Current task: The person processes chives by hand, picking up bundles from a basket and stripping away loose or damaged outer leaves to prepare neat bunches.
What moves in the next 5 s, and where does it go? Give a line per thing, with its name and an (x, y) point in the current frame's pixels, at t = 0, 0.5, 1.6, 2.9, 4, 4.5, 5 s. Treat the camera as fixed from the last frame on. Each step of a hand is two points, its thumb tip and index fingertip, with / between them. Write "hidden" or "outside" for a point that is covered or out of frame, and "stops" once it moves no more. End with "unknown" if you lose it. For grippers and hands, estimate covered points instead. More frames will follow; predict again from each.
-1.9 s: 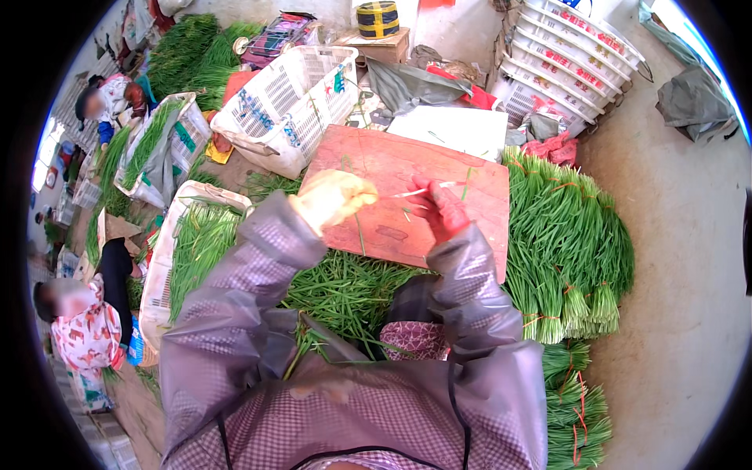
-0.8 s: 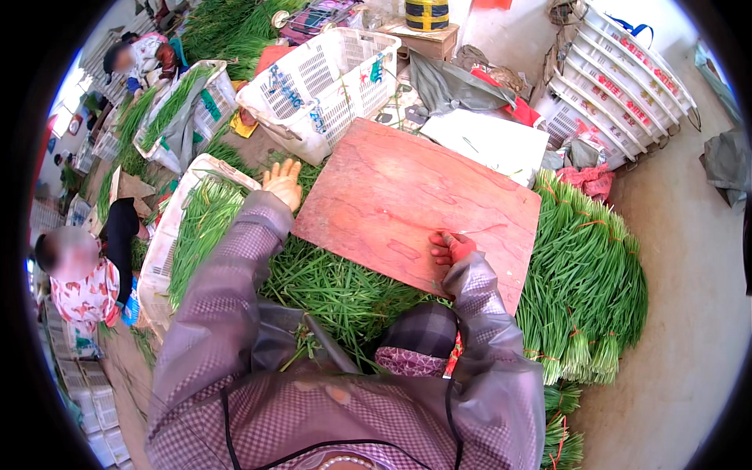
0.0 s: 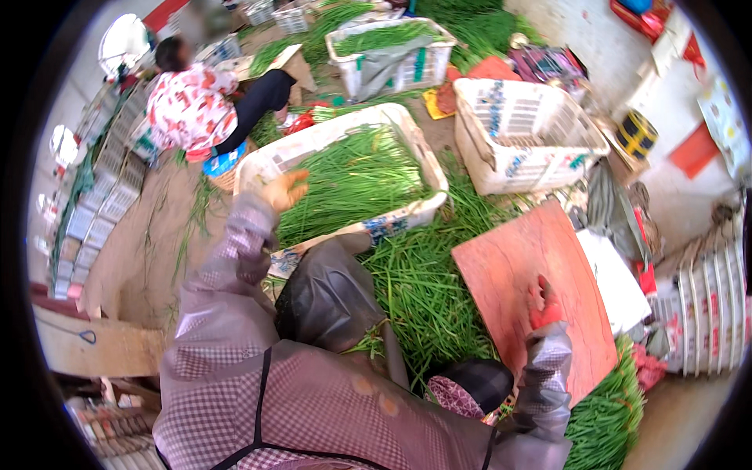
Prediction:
bunch of green chives: hidden hidden (366, 191) (346, 173) (338, 174) stops
left hand: (306, 190)/(307, 173) (369, 210)/(367, 171) (369, 205)/(358, 177) (355, 178)/(353, 160) (348, 176)/(345, 159) (343, 169)/(344, 158) (347, 174)/(344, 155)
right hand: (532, 301)/(542, 280) (408, 219)/(405, 203) (399, 171)/(426, 150) (413, 177)/(412, 158) (388, 208)/(390, 198) (387, 201)/(388, 196) (380, 183)/(378, 173)

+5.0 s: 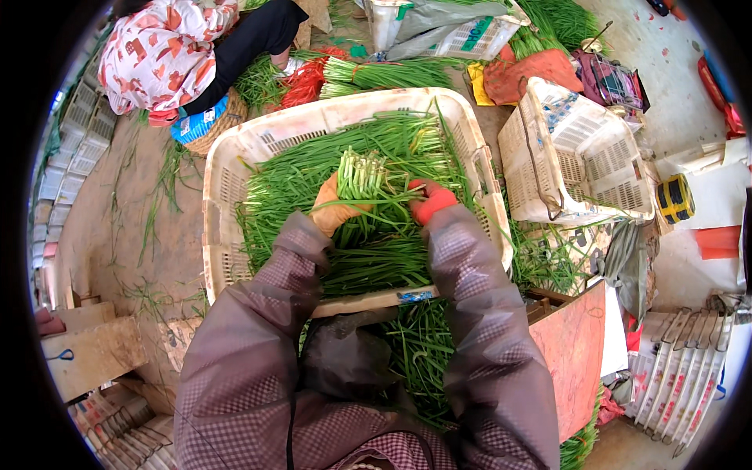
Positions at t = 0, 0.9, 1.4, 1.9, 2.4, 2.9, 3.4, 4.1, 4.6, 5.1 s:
bunch of green chives: (360, 194) (356, 195) (276, 279) (434, 196) (419, 382) (446, 442) (460, 427) (521, 427) (570, 390) (642, 462)
left hand: (373, 205)/(370, 167) (347, 187)/(366, 173) (343, 255)/(333, 212) (280, 333)/(249, 262) (382, 385)/(445, 418) (405, 459)/(438, 438) (407, 459)/(433, 438) outside/(476, 443) (437, 424)/(464, 384) outside/(663, 450)
right hand: (409, 204)/(408, 187) (335, 207)/(366, 152) (278, 285)/(261, 256) (542, 268)/(573, 255) (390, 444)/(389, 447) outside outside (531, 449)/(543, 398) (523, 424)/(521, 393) (568, 468)/(595, 451)

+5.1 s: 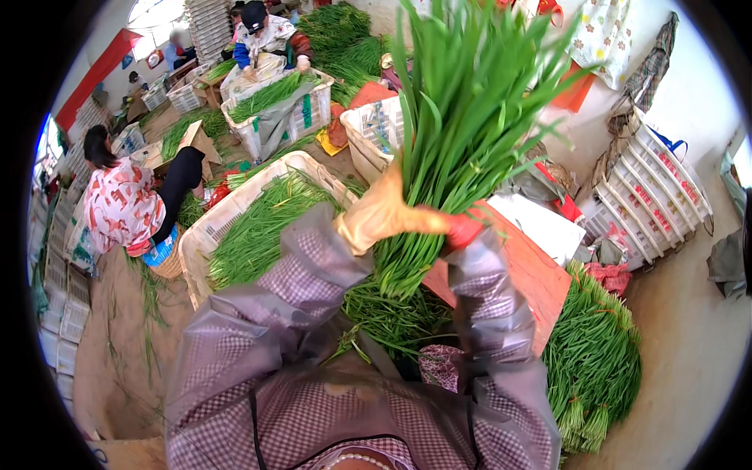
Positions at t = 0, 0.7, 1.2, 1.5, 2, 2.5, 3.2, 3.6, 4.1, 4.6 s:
bunch of green chives: (444, 159) (448, 176) (391, 206) (330, 251) (249, 273) (249, 275) (245, 280) (248, 260) (241, 282) (246, 282)
left hand: (447, 232)/(430, 135) (442, 200)/(451, 190) (400, 210)/(413, 179) (339, 233)/(347, 201) (199, 240)/(203, 242) (196, 257)/(201, 258) (195, 267)/(199, 268) (220, 250)/(221, 247) (200, 269)/(206, 269) (196, 267)/(200, 268)
right hand: (423, 230)/(419, 201) (462, 188)/(445, 184) (392, 218)/(380, 189) (327, 277)/(320, 245) (400, 288)/(398, 290) (375, 253)/(364, 251) (386, 253)/(378, 262) (341, 269)/(349, 266) (388, 279)/(389, 264) (371, 242)/(361, 246)

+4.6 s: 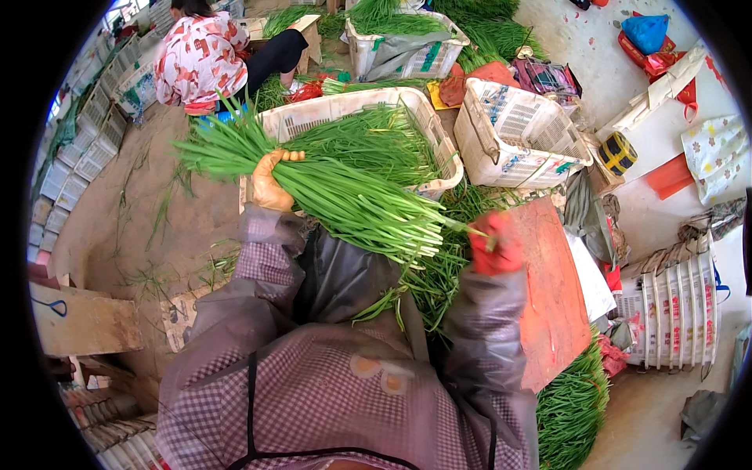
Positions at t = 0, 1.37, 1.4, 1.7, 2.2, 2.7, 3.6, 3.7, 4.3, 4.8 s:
bunch of green chives: (327, 194) (320, 214) (316, 213) (302, 213) (316, 217) (316, 225) (308, 212) (310, 209) (317, 197) (318, 193)
left hand: (277, 153)/(281, 155) (257, 164)/(262, 148) (255, 165)/(259, 148) (241, 167)/(244, 149) (261, 174)/(267, 156) (263, 178)/(269, 161) (247, 165)/(251, 156) (249, 165)/(254, 156) (257, 159)/(262, 162) (262, 161)/(268, 160)
right hand: (498, 226)/(486, 224) (416, 304)/(415, 302) (423, 308)/(423, 307) (415, 282)/(413, 258) (398, 237)/(422, 194) (423, 281)/(418, 278) (470, 282)/(461, 284) (478, 283)/(469, 278) (395, 268)/(395, 244) (434, 289)/(445, 267)

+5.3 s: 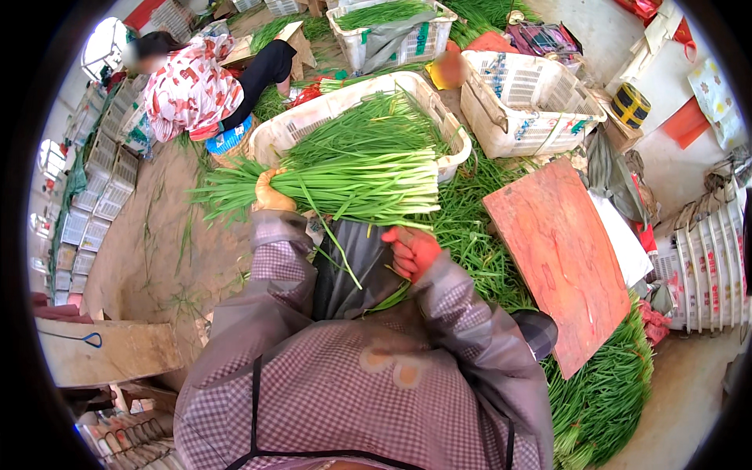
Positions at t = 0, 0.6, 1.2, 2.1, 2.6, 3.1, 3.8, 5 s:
bunch of green chives: (329, 189) (337, 198) (337, 192) (336, 192) (337, 202) (321, 208) (321, 205) (321, 211)
left hand: (271, 171)/(278, 170) (279, 181)/(282, 179) (281, 178)/(286, 175) (280, 179)/(281, 180) (277, 177)/(278, 179) (253, 173)/(257, 175) (255, 173)/(257, 158) (254, 179)/(256, 165)
right hand: (398, 228)/(388, 239) (479, 259)/(475, 271) (392, 230)/(393, 231) (454, 284)/(463, 264) (413, 244)/(403, 235) (442, 258)/(436, 258) (413, 222)/(412, 222) (446, 228)/(447, 221)

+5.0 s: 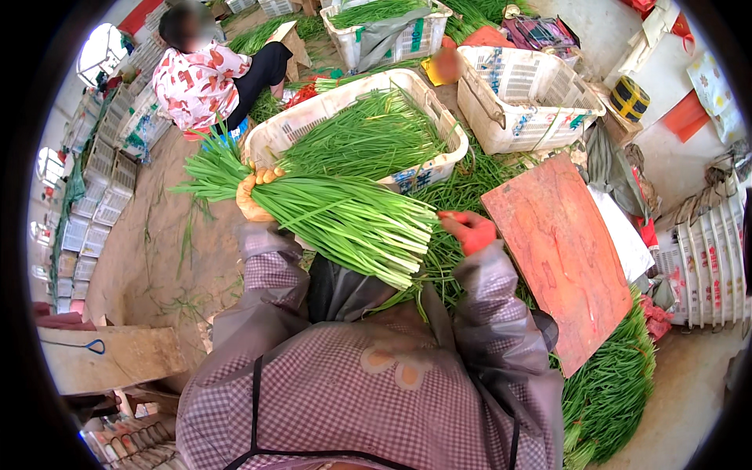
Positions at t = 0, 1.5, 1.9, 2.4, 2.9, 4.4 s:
bunch of green chives: (317, 213) (324, 193) (326, 191) (329, 191) (323, 195) (330, 196)
left hand: (249, 182)/(252, 168) (264, 173)/(269, 174) (267, 170)/(271, 172) (271, 171)/(276, 172) (268, 182)/(271, 183) (272, 177)/(277, 176)
right hand: (444, 228)/(445, 221) (475, 230)/(464, 235) (391, 217)/(391, 227) (444, 231)/(435, 237) (425, 261)/(435, 224) (477, 309)/(465, 312)

